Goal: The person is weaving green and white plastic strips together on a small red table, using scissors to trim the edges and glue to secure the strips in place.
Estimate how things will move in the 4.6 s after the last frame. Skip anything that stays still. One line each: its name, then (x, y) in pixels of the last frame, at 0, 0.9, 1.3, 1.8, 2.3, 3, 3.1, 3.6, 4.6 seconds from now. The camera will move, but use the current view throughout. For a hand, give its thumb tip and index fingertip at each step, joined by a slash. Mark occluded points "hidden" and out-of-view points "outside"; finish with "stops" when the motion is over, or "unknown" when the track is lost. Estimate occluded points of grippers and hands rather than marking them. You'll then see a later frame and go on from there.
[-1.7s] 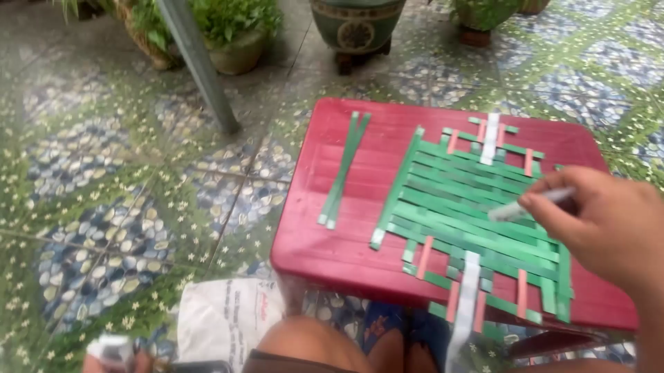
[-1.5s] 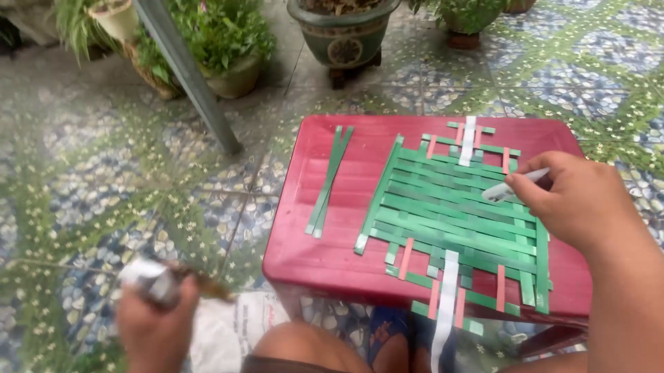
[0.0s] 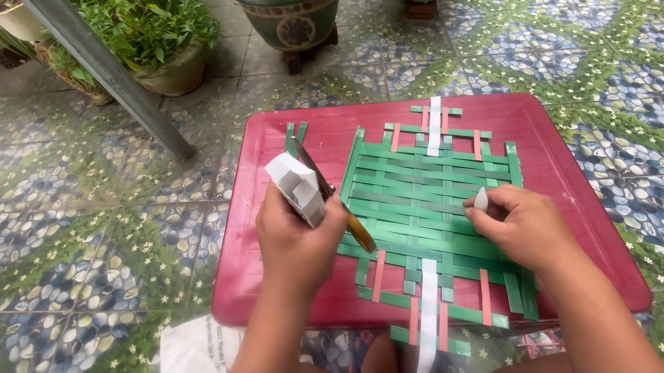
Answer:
small white glue bottle: (480, 204) (432, 241) (455, 225) (458, 225) (438, 236) (424, 244) stops
502 glue carton: (299, 191) (368, 209) (275, 174) (293, 189) (293, 188) (294, 189) (294, 189) (294, 189) (299, 192)
scissors with amber handles: (335, 200) (400, 219) (417, 200) (421, 200) (399, 217) (390, 227) stops
left hand: (334, 204)/(321, 197) (395, 228)/(374, 215) (303, 180)/(280, 167) (321, 204)/(298, 185) (327, 203)/(291, 173) (322, 193)/(285, 166) (322, 192)/(285, 165) (318, 188)/(285, 162) (396, 212)/(402, 192)
right hand: (472, 211)/(471, 213) (398, 252)/(397, 228) (416, 228)/(415, 213) (420, 227)/(418, 213) (406, 240)/(403, 227) (398, 245)/(398, 234) (398, 246)/(394, 235) (398, 248)/(393, 235) (405, 252)/(397, 245)

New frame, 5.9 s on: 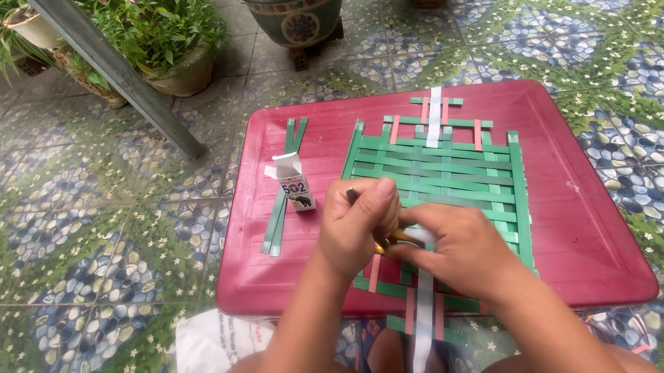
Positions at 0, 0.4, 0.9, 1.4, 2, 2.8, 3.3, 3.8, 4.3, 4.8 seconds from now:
small white glue bottle: (419, 235) (517, 196) (509, 193) (511, 185) (508, 189) (515, 181) (504, 187) (513, 182) (517, 187) (513, 189)
scissors with amber handles: (382, 234) (397, 236) (389, 232) (390, 229) (387, 229) stops
left hand: (390, 179)/(372, 229) (417, 198)/(381, 238) (391, 186)/(372, 234) (386, 181)/(368, 229) (381, 180)/(364, 225) (377, 177)/(361, 222) stops
right hand: (395, 245)/(393, 223) (504, 197)/(483, 190) (515, 168)/(464, 169) (517, 158)/(495, 194) (529, 146)/(491, 165) (529, 140)/(505, 179) (513, 152)/(492, 181) (522, 144)/(504, 190) (511, 155)/(517, 207) (511, 165)/(513, 207)

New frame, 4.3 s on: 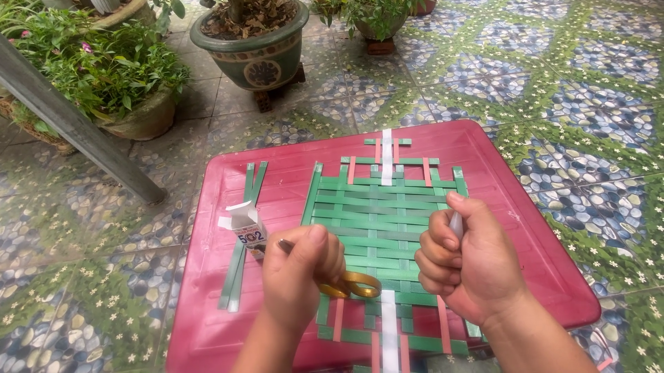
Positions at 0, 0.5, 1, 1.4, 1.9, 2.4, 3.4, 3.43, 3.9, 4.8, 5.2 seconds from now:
small white glue bottle: (456, 228) (454, 229) (419, 213) (263, 177) (224, 210) (239, 220) hidden hidden hidden hidden hidden
502 glue carton: (249, 233) (249, 233) (249, 233) (249, 233) (249, 233) (249, 233) (249, 245) (250, 245) (251, 248) (252, 245) (255, 245)
scissors with amber handles: (334, 278) (334, 278) (335, 284) (325, 289) (319, 292) stops
left hand: (322, 228)/(311, 274) (322, 227)/(311, 273) (333, 233)/(320, 283) (334, 238)/(315, 286) (332, 247)/(309, 288) (329, 247)/(306, 291) (334, 247)/(316, 291) (334, 247)/(318, 292) (334, 247)/(315, 290) (332, 247)/(310, 291) (332, 248)/(309, 291)
right hand: (448, 198)/(458, 247) (449, 207)/(455, 247) (425, 194)/(402, 196) (251, 193)/(250, 173) (215, 221)/(216, 205) (229, 219)/(225, 218) (239, 210)/(234, 229) (244, 202)/(232, 228) (241, 224)/(237, 229) (241, 216)/(237, 220) (245, 222)/(238, 219)

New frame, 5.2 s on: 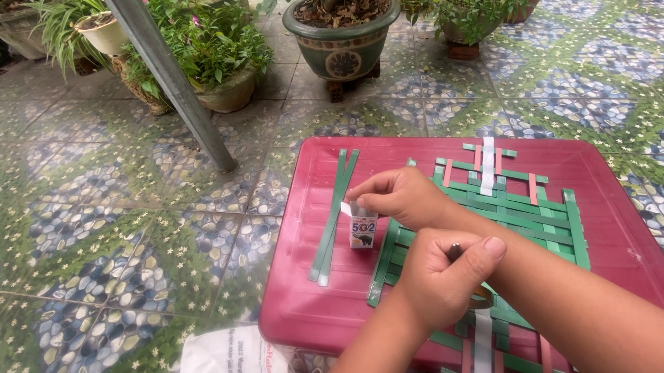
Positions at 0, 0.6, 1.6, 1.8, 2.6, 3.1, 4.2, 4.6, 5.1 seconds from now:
502 glue carton: (362, 226) (373, 155) (368, 164) stops
scissors with amber handles: (472, 285) (468, 284) (467, 284) (467, 283) (462, 282) (462, 272) stops
left hand: (496, 242)/(455, 279) (494, 240)/(448, 274) (492, 239)/(447, 272) (491, 237)/(446, 270) (477, 232)/(451, 277) (486, 234)/(456, 275) (495, 225)/(466, 268) (484, 220)/(456, 260) (489, 229)/(460, 269)
right hand: (357, 202)/(348, 198) (383, 126)/(369, 127) (365, 141)/(361, 122) (368, 141)/(359, 126) (494, 263)/(475, 240) (449, 288)/(441, 289) (427, 280)/(450, 304) (427, 276)/(448, 301) (429, 283)/(442, 300)

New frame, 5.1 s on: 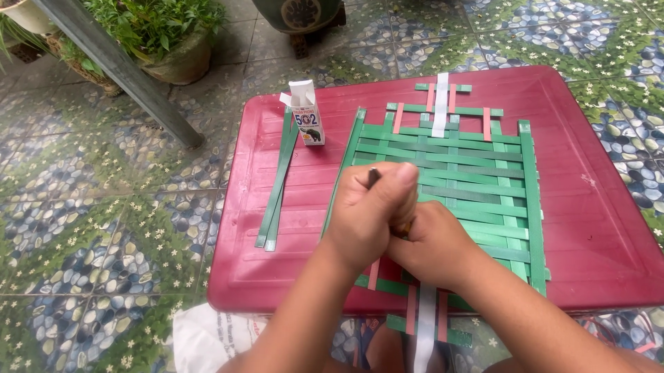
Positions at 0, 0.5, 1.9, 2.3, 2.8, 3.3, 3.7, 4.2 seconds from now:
scissors with amber handles: (396, 218) (395, 217) (377, 212) (389, 212) (392, 206) (427, 186) (404, 203) (402, 205)
left hand: (409, 168)/(385, 215) (401, 167)/(380, 213) (373, 158)/(358, 203) (393, 153)/(375, 201) (409, 173)/(403, 199) (344, 165)/(351, 160) (341, 167)/(348, 164) (362, 168)/(375, 164)
right hand: (373, 234)/(388, 249) (375, 233)/(392, 248) (372, 230)/(379, 239) (372, 225)/(383, 240) (371, 227)/(386, 241) (387, 203)/(384, 222) (378, 217)/(382, 229) (376, 219)/(383, 231)

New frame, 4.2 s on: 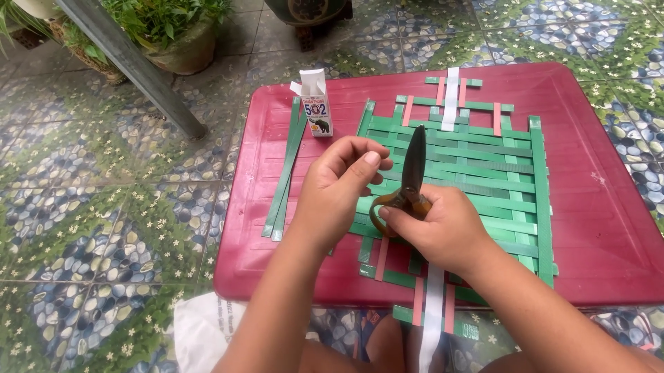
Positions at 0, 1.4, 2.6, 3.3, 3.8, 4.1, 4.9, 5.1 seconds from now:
scissors with amber handles: (410, 195) (409, 189) (374, 200) (389, 192) (433, 168) (400, 193) (386, 208) (392, 202)
left hand: (373, 154)/(385, 151) (434, 133)/(414, 187) (353, 143)/(349, 191) (372, 269)/(358, 219) (363, 286)/(360, 232) (363, 284)/(361, 234) (369, 286)/(359, 236) (368, 277)/(360, 233)
right hand: (384, 208)/(390, 220) (385, 212)/(394, 227) (366, 216)/(380, 222) (373, 204)/(384, 216) (399, 190)/(400, 209) (378, 213)/(380, 222) (373, 217)/(384, 231) (376, 216)/(386, 227)

